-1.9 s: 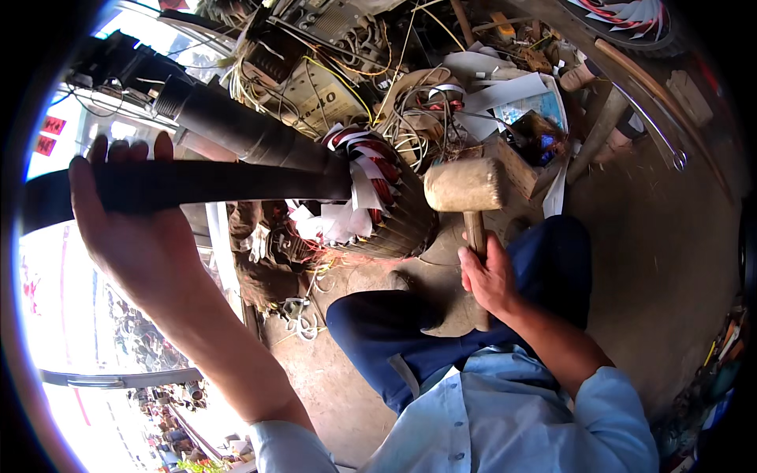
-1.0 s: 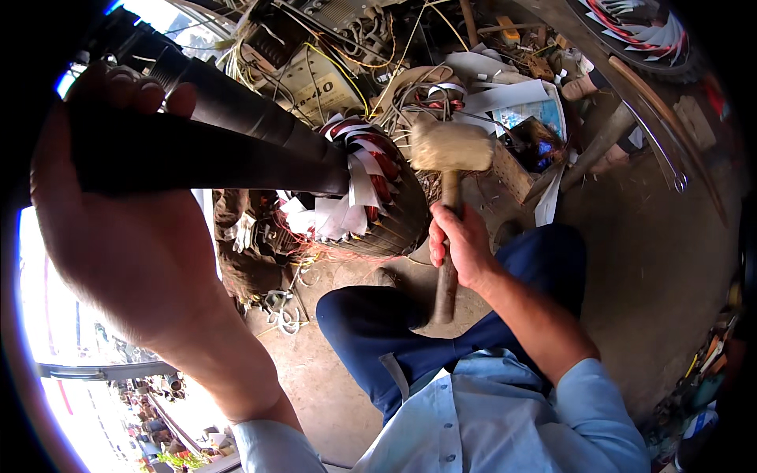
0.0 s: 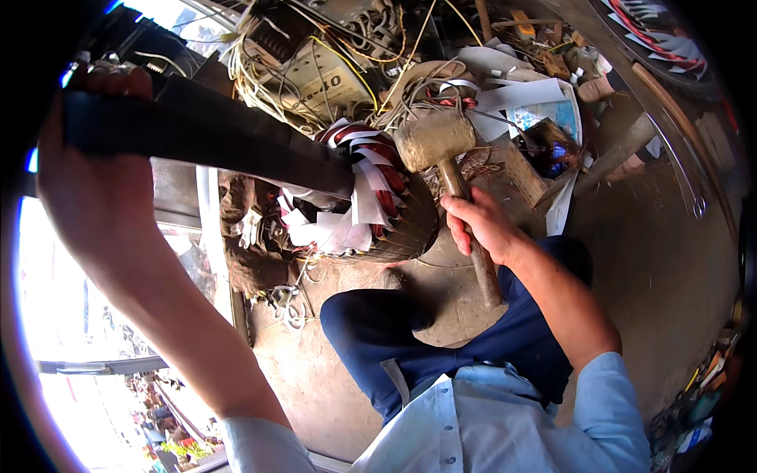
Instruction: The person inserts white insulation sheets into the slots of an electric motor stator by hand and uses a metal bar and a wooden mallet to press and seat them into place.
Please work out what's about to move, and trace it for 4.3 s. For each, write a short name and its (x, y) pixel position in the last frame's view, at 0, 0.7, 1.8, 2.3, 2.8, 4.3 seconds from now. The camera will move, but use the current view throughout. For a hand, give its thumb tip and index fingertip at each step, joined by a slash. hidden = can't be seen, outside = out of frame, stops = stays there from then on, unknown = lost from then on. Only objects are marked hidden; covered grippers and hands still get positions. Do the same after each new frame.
flat dark metal bar: (201, 136) (261, 217) (288, 171) (253, 198) (285, 189) (378, 153)
wooden mallet: (451, 175) (477, 248) hidden hidden hidden (443, 244)
right hand: (446, 199)/(454, 214) (476, 255)/(476, 244) (217, 151)/(211, 114) (225, 190)/(215, 154) (273, 197)/(280, 150) (300, 74)/(301, 79)

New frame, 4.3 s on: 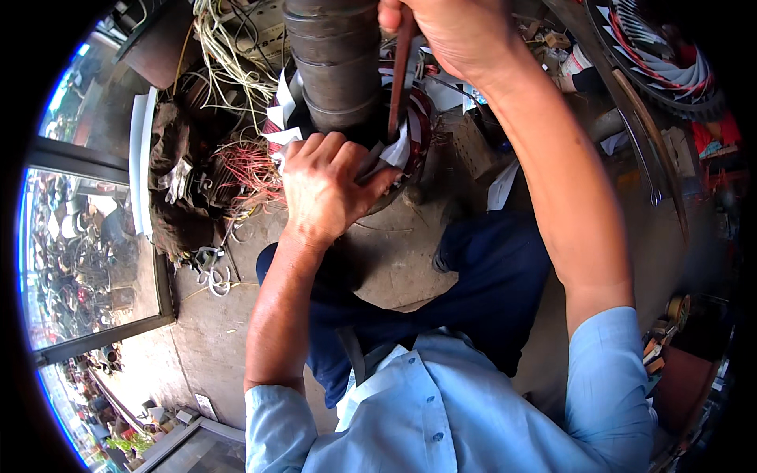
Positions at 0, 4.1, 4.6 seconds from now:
flat dark metal bar: (403, 59) outside outside

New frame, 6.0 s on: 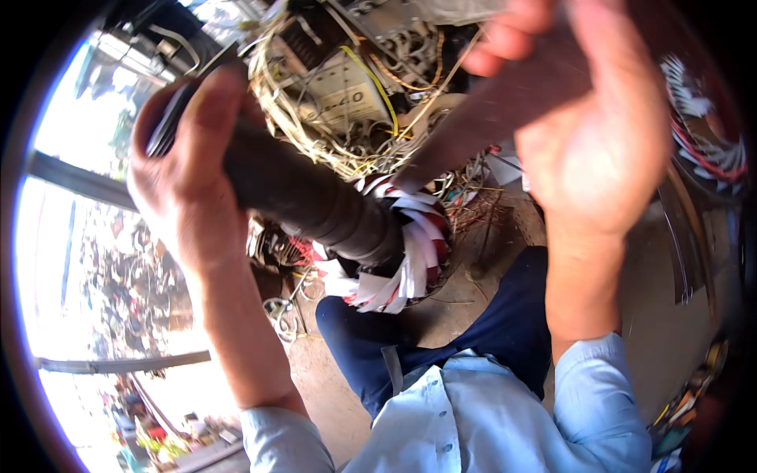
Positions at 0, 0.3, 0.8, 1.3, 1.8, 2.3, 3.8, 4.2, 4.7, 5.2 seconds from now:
flat dark metal bar: (509, 101) (457, 99) (396, 112) (347, 127) (310, 141) (308, 138) (577, 220) (476, 330) (529, 361) (477, 342)
left hand: (207, 84)/(215, 85) (228, 186)/(228, 152) (350, 236)/(332, 204) (343, 235)/(329, 203) (349, 236)/(333, 204) (341, 239)/(332, 204) (361, 201)/(358, 171) (382, 197)/(389, 172) (387, 194)/(393, 176) (381, 189)/(395, 175)
right hand: (612, 12)/outside outside outside (511, 0)/outside (235, 28)/(246, 42) (219, 51)/(227, 56) (663, 234)/(639, 208) (472, 435)/(526, 423) (493, 347)/(545, 326) (455, 427)/(481, 405)

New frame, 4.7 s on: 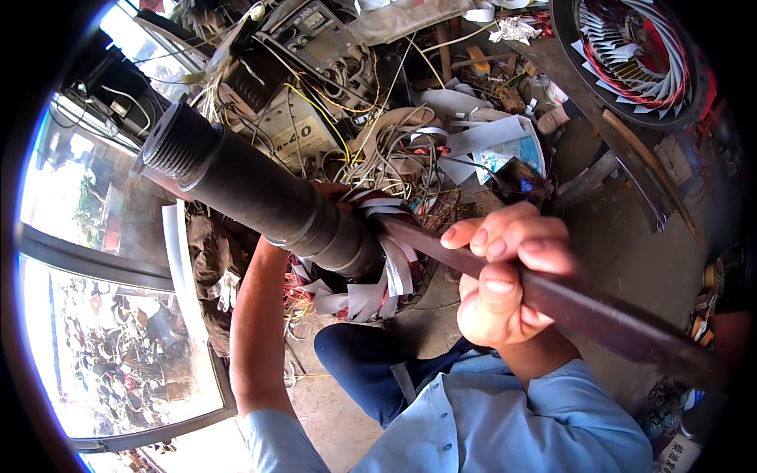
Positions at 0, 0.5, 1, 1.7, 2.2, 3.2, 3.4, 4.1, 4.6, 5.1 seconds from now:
flat dark metal bar: (532, 284) (478, 304) (494, 326) (290, 83) (438, 91) (484, 347) (539, 314) (442, 129) (411, 133) (329, 70)
left hand: (354, 209)/(357, 192) (349, 203)/(358, 189) (341, 185)/(339, 180) (166, 97)/(199, 83) (165, 95)/(193, 84) (142, 106)/(174, 95) (139, 114)/(168, 101) (160, 95)/(184, 91) (170, 96)/(193, 94) (172, 98)/(196, 97)
right hand: (495, 286)/(533, 245) (485, 390)/(503, 362) (484, 397)/(494, 369) (256, 138)/(275, 157) (347, 130)/(353, 156) (474, 361)/(472, 351) (499, 311)/(495, 299) (420, 209)/(413, 206) (385, 214)/(378, 204) outside/(254, 14)

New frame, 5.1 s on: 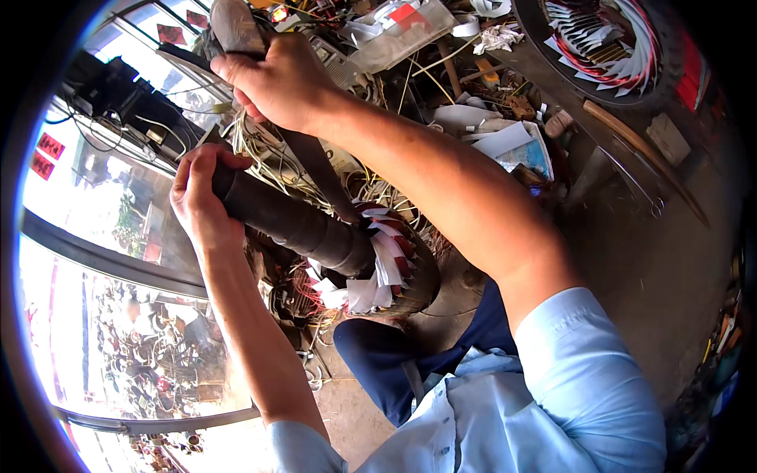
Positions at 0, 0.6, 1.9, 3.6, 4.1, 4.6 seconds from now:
flat dark metal bar: (290, 130) (277, 152) (275, 168) hidden hidden hidden
left hand: (201, 151)/(217, 149) (171, 171)/(200, 163) (178, 169)/(203, 157) unknown
right hand: (212, 73)/(238, 102) (187, 68)/(208, 73) (192, 104)/(214, 134) (474, 264)/(472, 264) (472, 273)/(473, 271) (481, 254)/(483, 256)

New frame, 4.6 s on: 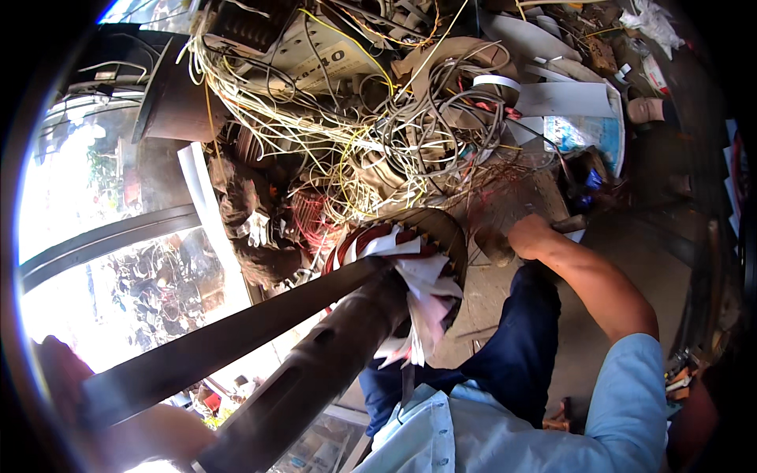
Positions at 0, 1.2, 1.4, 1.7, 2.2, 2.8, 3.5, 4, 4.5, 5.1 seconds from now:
flat dark metal bar: hidden (60, 274) (61, 268) (75, 252) (47, 264) (75, 404) (97, 415) (51, 336) (44, 265) (50, 243)
wooden mallet: (506, 242) (450, 202) (454, 166) (439, 178) (460, 203) (461, 219) (488, 263) (446, 187) (374, 136) (368, 144)
right hand: (521, 245)/(522, 244) (466, 211)/(494, 210) (462, 203)/(490, 202) (454, 209)/(478, 198) (472, 228)/(501, 222) (471, 247)/(501, 251) (490, 296)/(521, 290) (452, 217)/(480, 218) (385, 155)/(418, 149) (373, 150)/(420, 157)

